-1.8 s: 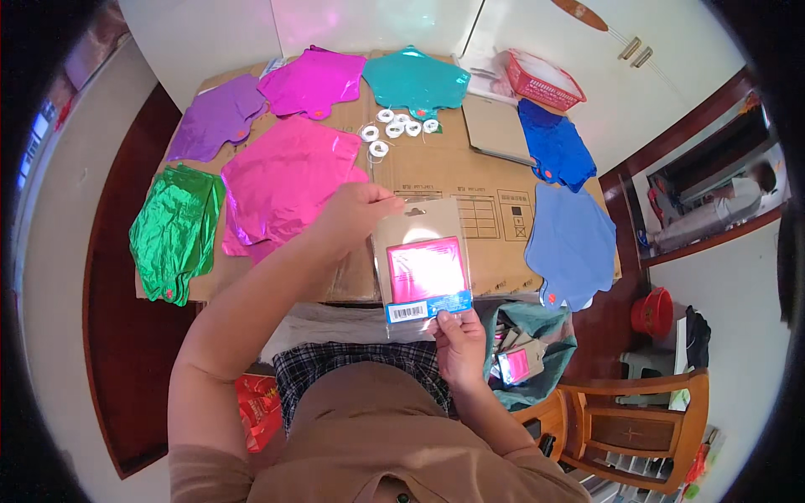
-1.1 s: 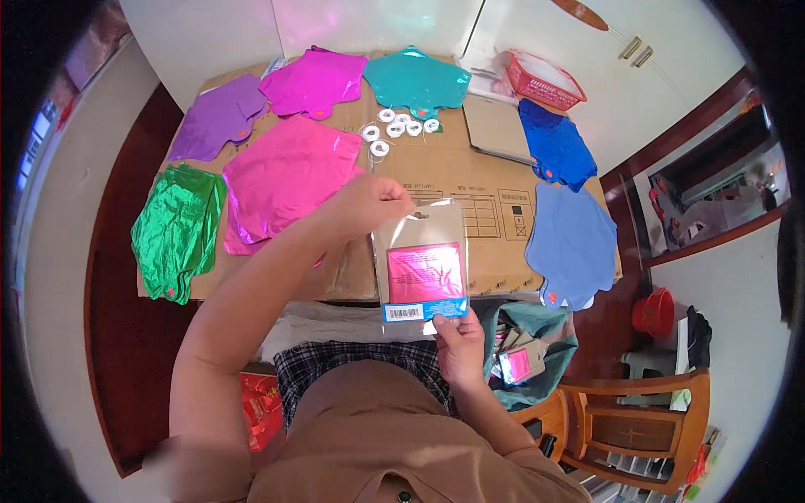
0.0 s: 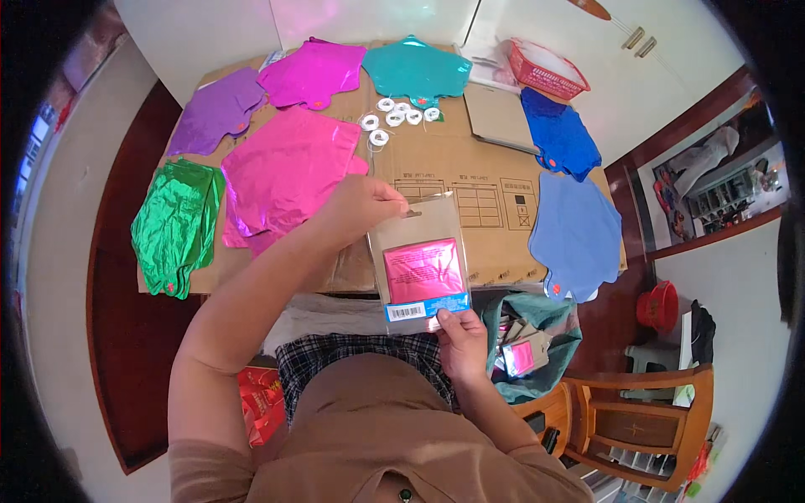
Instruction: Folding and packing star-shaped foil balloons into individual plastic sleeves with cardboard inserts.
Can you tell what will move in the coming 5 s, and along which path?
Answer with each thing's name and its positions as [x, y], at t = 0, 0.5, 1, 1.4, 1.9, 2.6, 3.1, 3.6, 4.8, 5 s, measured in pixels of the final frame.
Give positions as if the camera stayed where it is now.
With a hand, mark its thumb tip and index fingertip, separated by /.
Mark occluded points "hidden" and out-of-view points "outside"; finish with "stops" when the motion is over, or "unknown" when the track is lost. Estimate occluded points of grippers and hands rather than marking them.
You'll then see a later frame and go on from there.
clear sleeve with cardboard insert and folded pink balloon: [420, 264] [420, 264] [423, 263] [417, 264] [418, 262] [429, 257] [430, 260] [430, 257] [435, 234] [430, 240]
left hand: [404, 207]/[403, 208] [407, 203]/[408, 206] [410, 199]/[415, 185] [404, 195]/[410, 183] [410, 193]/[408, 200] [395, 203]/[408, 204] [411, 202]/[424, 203] [412, 194]/[417, 193] [419, 222]/[413, 179] [421, 249]/[432, 201]
right hand: [444, 311]/[442, 310] [444, 307]/[445, 305] [444, 307]/[443, 303] [439, 310]/[435, 304] [439, 308]/[440, 308] [443, 308]/[439, 305] [438, 308]/[435, 307] [443, 310]/[439, 311] [453, 285]/[448, 288] [449, 279]/[442, 282]

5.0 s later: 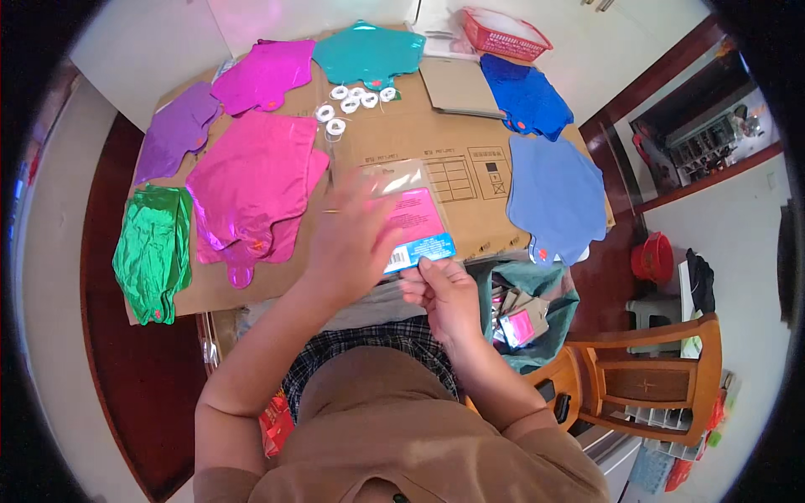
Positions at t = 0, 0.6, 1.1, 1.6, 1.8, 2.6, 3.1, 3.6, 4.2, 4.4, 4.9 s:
clear sleeve with cardboard insert and folded pink balloon: [402, 223] [390, 212] [385, 211] [386, 210] [385, 213] [385, 215] [384, 216] [385, 210] stops
bunch of clear plastic straws: hidden hidden hidden hidden hidden hidden [501, 19] [414, 68] [414, 100] stops
left hand: [392, 234]/[394, 183] [411, 250]/[410, 191] [402, 252]/[402, 203] [410, 264]/[404, 207] [410, 270]/[406, 213] [409, 273]/[406, 216] [407, 273]/[405, 217] [409, 263]/[405, 207] [412, 260]/[406, 205] [410, 260]/[406, 205] [410, 255]/[398, 220]
right hand: [428, 260]/[422, 264] [456, 233]/[448, 241] [455, 216]/[468, 223] [515, 36]/[515, 36] [515, 34]/[512, 32] [520, 33]/[512, 22] [511, 14]/[504, 8] [409, 71]/[415, 75] [423, 82]/[438, 79] [437, 115]/[447, 115] [449, 126]/[458, 128]

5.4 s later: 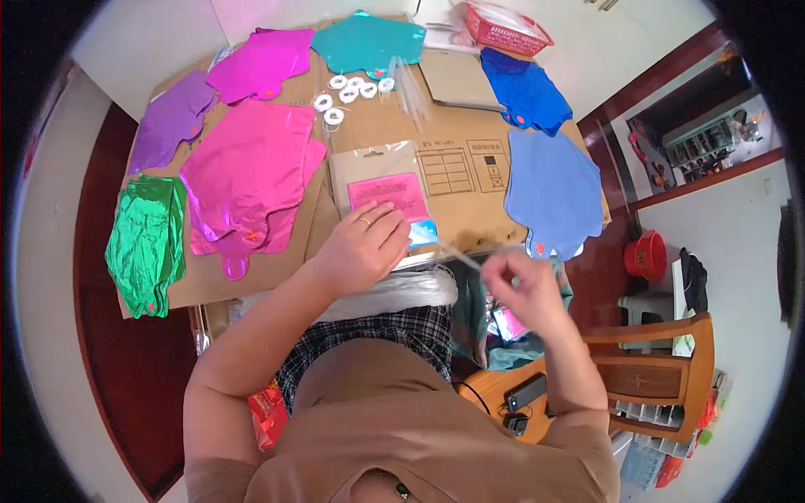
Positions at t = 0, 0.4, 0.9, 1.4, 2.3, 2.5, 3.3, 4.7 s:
left hand: [402, 246]/[402, 226] [406, 246]/[408, 233] [407, 244]/[407, 234] [408, 248]/[409, 233] [403, 254]/[415, 240] [403, 254]/[415, 240] [403, 253]/[415, 239] [393, 259]/[396, 246]
right hand: [490, 276]/[491, 274] [468, 282]/[473, 274] [448, 251]/[442, 231] [465, 233]/[463, 218] [451, 257]/[454, 251] [452, 261]/[454, 256] [453, 259]/[453, 250] [422, 247]/[425, 239]

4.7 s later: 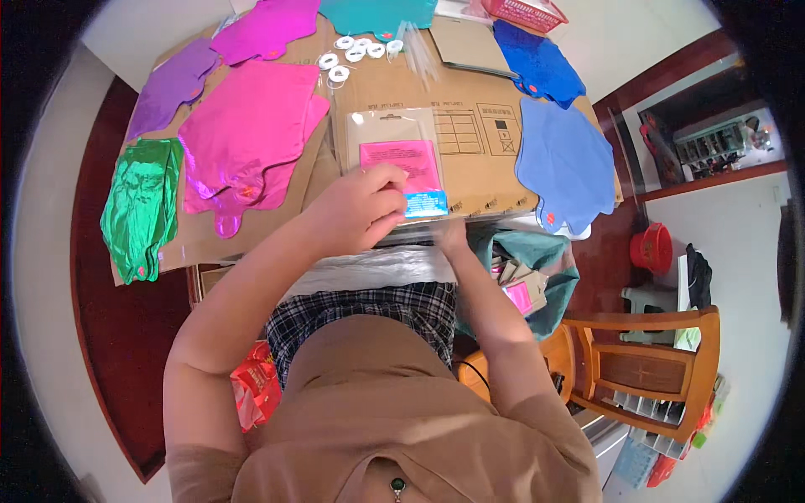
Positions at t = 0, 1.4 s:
left hand: [396, 220]/[399, 206] [358, 243]/[357, 218]
right hand: [427, 217]/[430, 209] [478, 254]/[481, 226]

